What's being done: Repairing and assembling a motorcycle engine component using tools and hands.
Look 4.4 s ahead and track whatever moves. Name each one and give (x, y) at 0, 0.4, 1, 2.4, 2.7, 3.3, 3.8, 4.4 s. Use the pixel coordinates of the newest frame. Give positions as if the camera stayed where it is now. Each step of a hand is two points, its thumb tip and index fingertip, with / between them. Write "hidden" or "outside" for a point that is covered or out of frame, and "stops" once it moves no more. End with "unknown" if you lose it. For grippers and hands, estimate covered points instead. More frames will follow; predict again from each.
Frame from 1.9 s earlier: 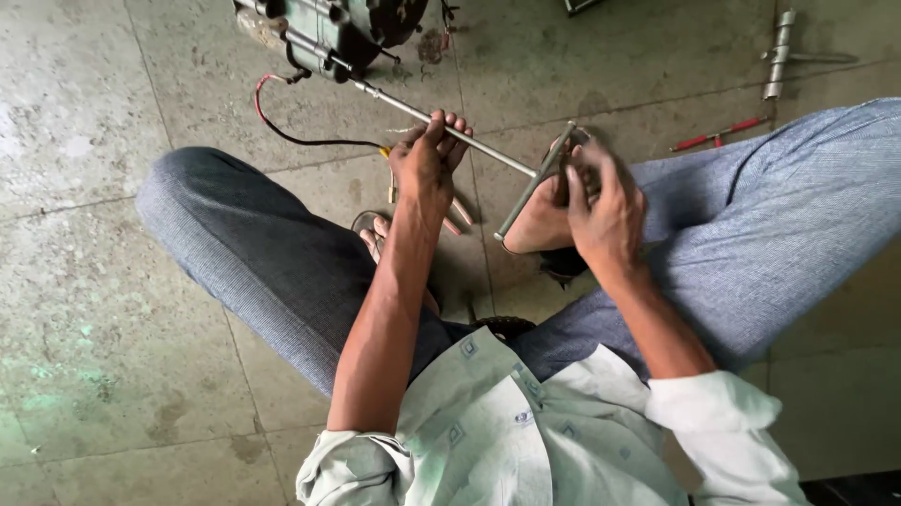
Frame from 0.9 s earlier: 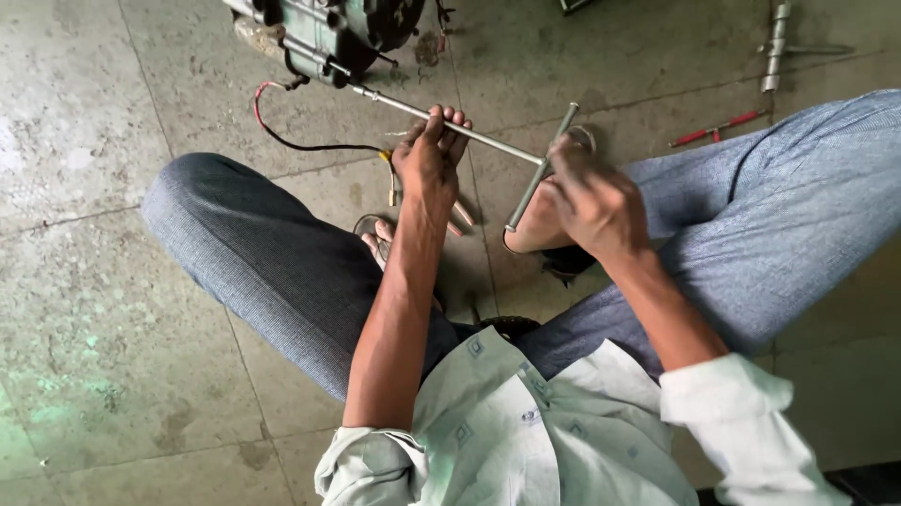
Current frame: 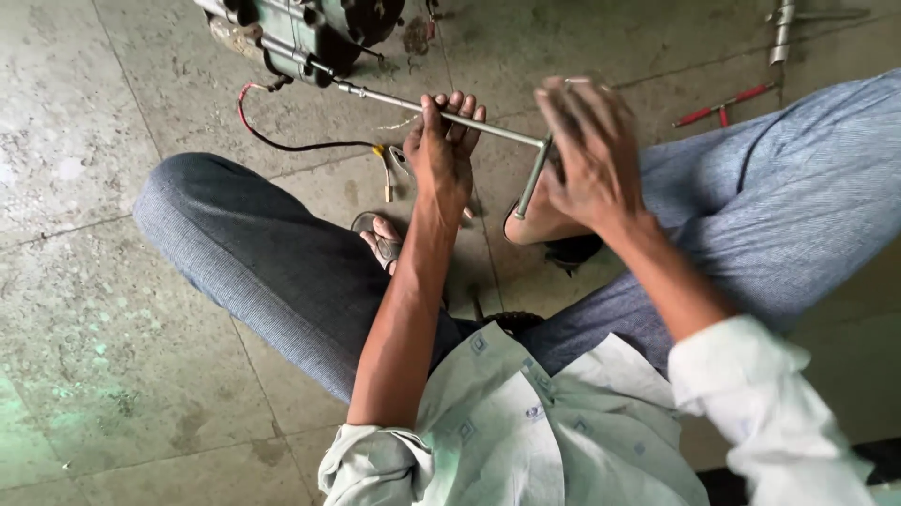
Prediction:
right hand: (538, 124)/(547, 92) (522, 115)/(528, 125) (547, 153)/(545, 148) (578, 132)/(566, 121) (558, 144)/(563, 141) (559, 151)/(586, 99) (523, 134)/(534, 156) (519, 148)/(507, 143)

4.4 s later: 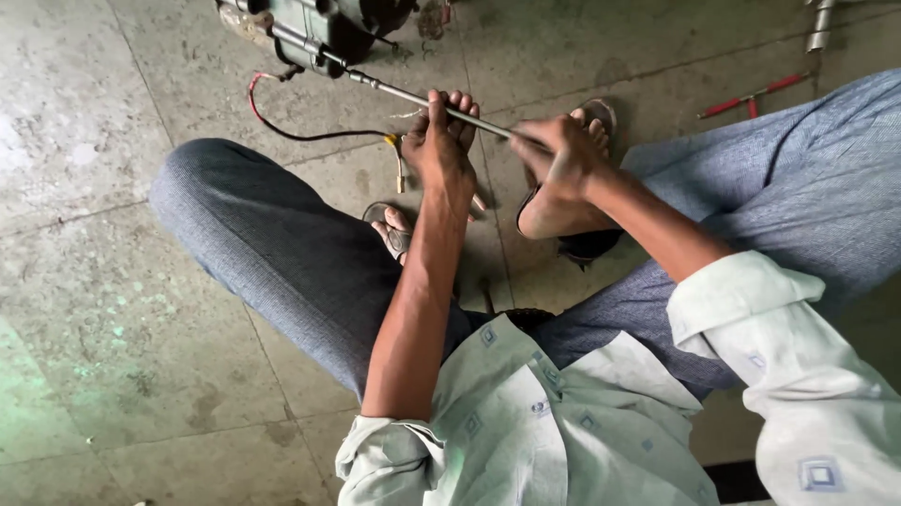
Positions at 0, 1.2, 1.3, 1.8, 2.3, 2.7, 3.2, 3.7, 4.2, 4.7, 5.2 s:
T-handle socket wrench: (476, 122) (488, 121) (489, 119) (483, 121) (480, 116) (480, 119) (476, 122) (490, 122) (489, 136) (477, 129) (472, 130)
left hand: (434, 94)/(446, 99) (442, 90)/(454, 95) (442, 90)/(454, 96) (441, 91)/(452, 94) (436, 96)/(456, 91) (430, 90)/(401, 81) (425, 86)/(419, 73) (418, 85)/(427, 70) (395, 83)/(421, 58) (387, 67)/(413, 44) (369, 74)/(363, 60)
right hand: (527, 141)/(516, 136) (561, 127)/(606, 60) (574, 115)/(610, 60) (522, 136)/(515, 129) (527, 115)/(514, 116) (525, 130)/(526, 146) (544, 150)/(510, 126) (552, 175)/(551, 113) (569, 149)/(580, 105) (513, 159)/(512, 125) (517, 167)/(518, 154)

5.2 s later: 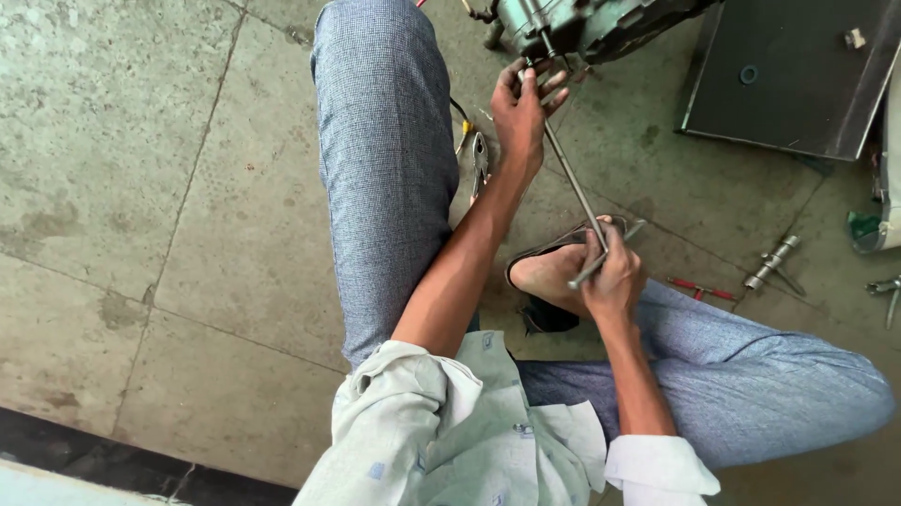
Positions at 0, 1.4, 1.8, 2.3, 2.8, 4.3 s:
left hand: (528, 69)/(528, 54) (537, 77)/(545, 71) (581, 130)/(591, 133) (580, 129)/(590, 135) (575, 127)/(585, 131) (538, 83)/(543, 71)
right hand: (591, 232)/(595, 223) (611, 200)/(579, 206) (642, 243)/(675, 215) (632, 225)/(604, 233) (600, 238)/(644, 204) (615, 222)/(614, 203)

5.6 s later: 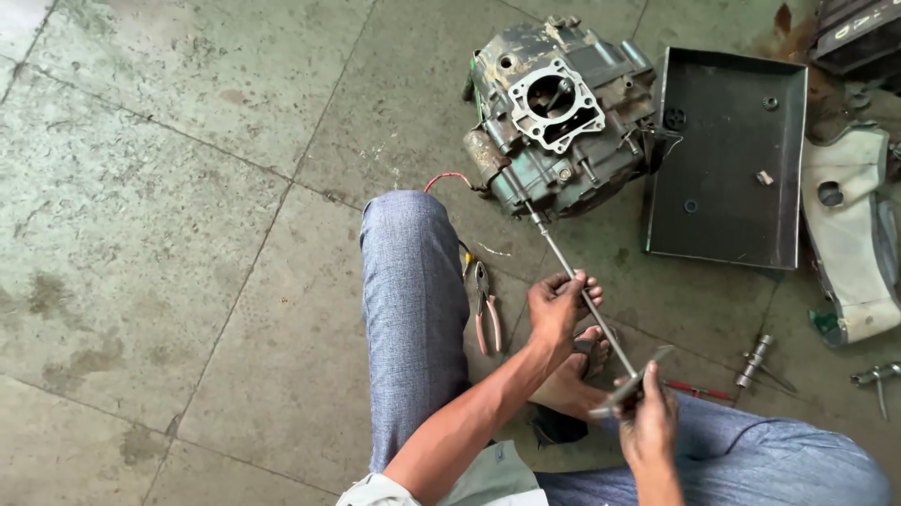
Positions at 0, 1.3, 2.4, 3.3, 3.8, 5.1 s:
T-handle socket wrench: (594, 311) (595, 314) (591, 305) (595, 309) (601, 298) (586, 329)
left hand: (579, 273)/(584, 275) (572, 265)/(576, 266) (571, 260)/(575, 261) (565, 254)/(569, 254) (567, 256)/(578, 256) (556, 271)/(569, 287)
right hand: (644, 371)/(636, 380) (638, 367)/(630, 379) (633, 370)/(635, 378) (651, 372)/(648, 373) (642, 336)/(630, 327) (622, 396)/(625, 400)

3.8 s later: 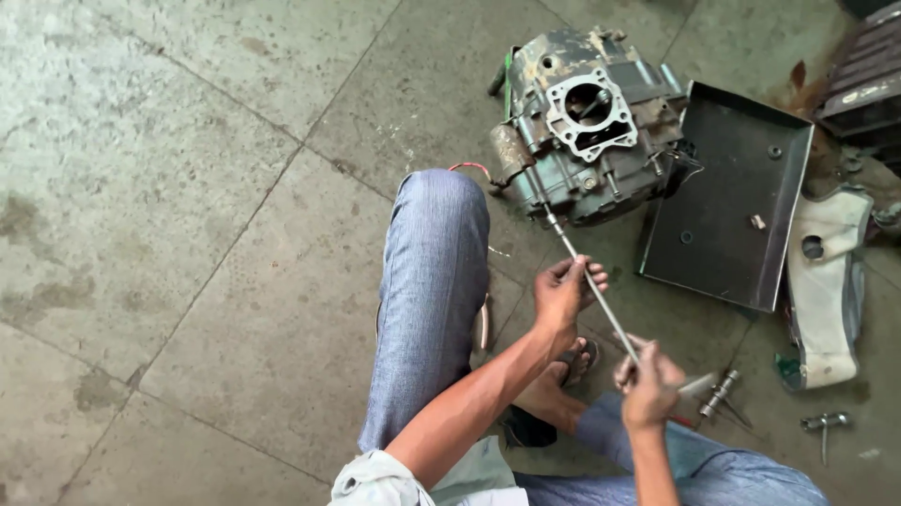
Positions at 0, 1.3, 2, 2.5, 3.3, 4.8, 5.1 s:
T-handle socket wrench: (605, 306) (584, 334) (581, 331) (586, 334) (587, 340) (569, 310) (567, 325)
left hand: (580, 260)/(589, 262) (567, 273)/(576, 290) (564, 264)/(573, 281) (569, 262)/(577, 279) (568, 260)/(576, 276) (581, 307)/(582, 314) (575, 311)/(575, 317)
right hand: (638, 349)/(627, 338) (608, 402)/(609, 407) (619, 389)/(588, 399) (611, 396)/(595, 402) (620, 393)/(595, 400) unknown

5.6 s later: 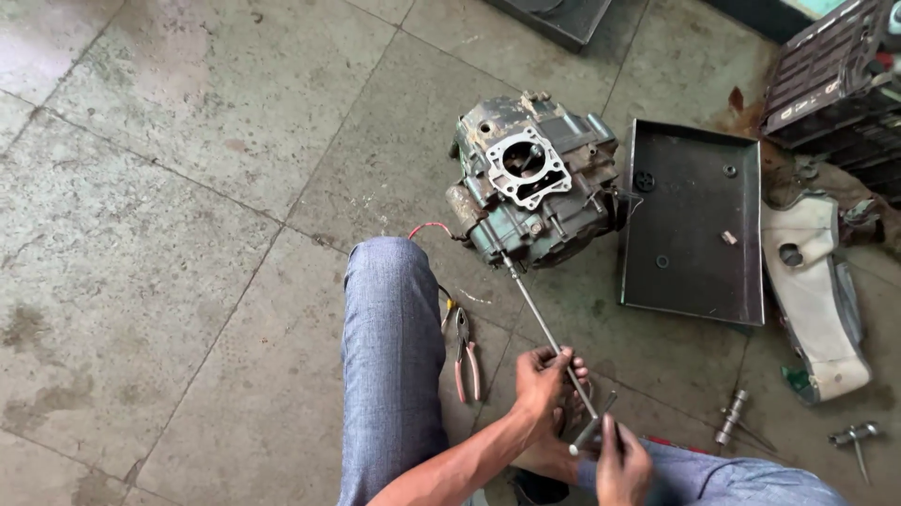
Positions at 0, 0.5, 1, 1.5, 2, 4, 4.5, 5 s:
T-handle socket wrench: (566, 365) (563, 366) (568, 370) (563, 369) (565, 372) (538, 324) (556, 340) (549, 346)
left hand: (569, 348)/(571, 354) (565, 350)/(568, 355) (569, 351)/(572, 358) (565, 349)/(570, 358) (562, 346)/(567, 354) (535, 308)/(537, 311) (553, 328)/(553, 332) (545, 335)/(550, 340)
right hand: (607, 423)/(606, 421) (602, 417)/(592, 431) stops

